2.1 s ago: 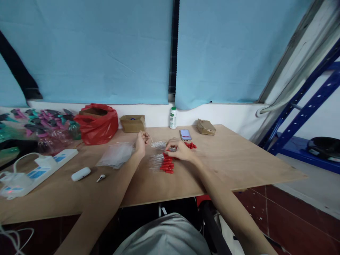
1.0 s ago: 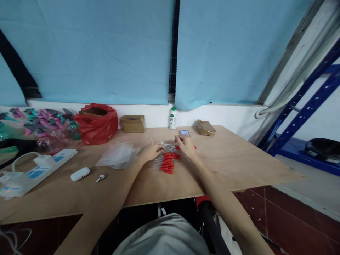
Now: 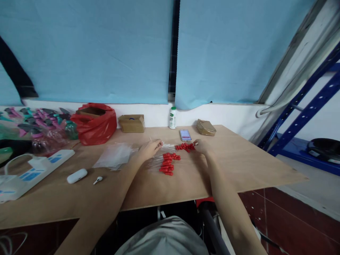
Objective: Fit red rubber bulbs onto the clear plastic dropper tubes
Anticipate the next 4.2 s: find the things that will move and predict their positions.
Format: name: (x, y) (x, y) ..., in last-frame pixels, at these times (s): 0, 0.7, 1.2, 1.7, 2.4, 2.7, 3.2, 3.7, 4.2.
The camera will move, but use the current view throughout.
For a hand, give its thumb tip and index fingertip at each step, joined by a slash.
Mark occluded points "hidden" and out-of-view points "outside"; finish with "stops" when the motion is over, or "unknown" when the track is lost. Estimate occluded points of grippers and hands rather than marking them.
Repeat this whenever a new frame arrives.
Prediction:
red rubber bulb: (195, 144) (196, 144) (195, 144) (194, 145) (196, 143) (186, 138) (172, 142) stops
left hand: (161, 147)/(163, 146) (164, 143)/(167, 143) (163, 144)/(166, 142) (164, 144)/(166, 142) (164, 143)/(166, 142) (165, 143)/(166, 143) stops
right hand: (196, 147)/(194, 144) (195, 145)/(195, 143) (196, 148)/(194, 146) (196, 148)/(195, 146) (197, 142)/(195, 140) (187, 141)/(184, 139) (172, 144)/(171, 144) stops

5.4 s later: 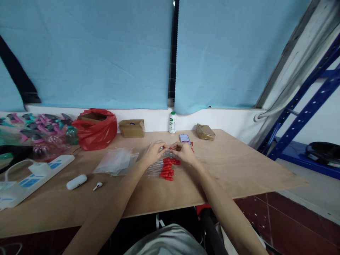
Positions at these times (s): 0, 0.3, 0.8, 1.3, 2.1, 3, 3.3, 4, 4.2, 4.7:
left hand: (168, 149)/(168, 150) (168, 148)/(167, 150) (168, 148)/(167, 150) (167, 149)/(166, 149) (167, 149)/(166, 150) (160, 138)/(162, 140) (152, 135)/(159, 143) (150, 137)/(154, 145) stops

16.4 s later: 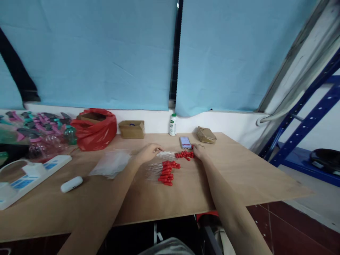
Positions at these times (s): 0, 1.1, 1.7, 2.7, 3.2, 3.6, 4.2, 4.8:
red rubber bulb: hidden (193, 146) (194, 145) (164, 144) (164, 147) (164, 150) (163, 146) (161, 148)
clear plastic dropper tube: hidden (161, 153) (160, 151) (157, 145) (158, 148) (157, 150) (155, 147) (153, 147)
left hand: (160, 151)/(163, 151) (161, 160)/(164, 160) (162, 155)/(164, 154) (158, 144)/(161, 148) (160, 148)/(162, 152) (160, 151)/(161, 155) (156, 147)/(157, 146) (143, 140)/(146, 146)

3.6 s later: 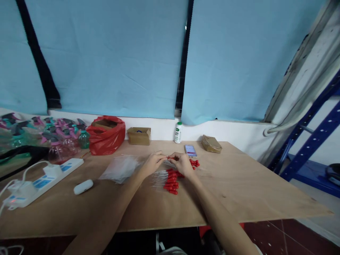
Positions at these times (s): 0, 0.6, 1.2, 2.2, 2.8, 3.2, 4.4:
red rubber bulb: (171, 157) (170, 154) (168, 155) (168, 155) (172, 154) (169, 168) hidden
clear plastic dropper tube: (164, 157) (162, 154) (161, 155) (162, 155) (165, 154) (162, 169) hidden
left hand: (167, 158)/(168, 162) (163, 154)/(164, 153) (151, 147)/(154, 153) (155, 148)/(157, 154) (156, 150)/(159, 151) (159, 153)/(160, 154) (168, 166)/(171, 166)
right hand: (169, 159)/(168, 159) (170, 157)/(170, 155) (167, 158)/(168, 156) (169, 157)/(169, 157) (171, 154)/(171, 154) (167, 166)/(168, 166) (191, 154)/(189, 155)

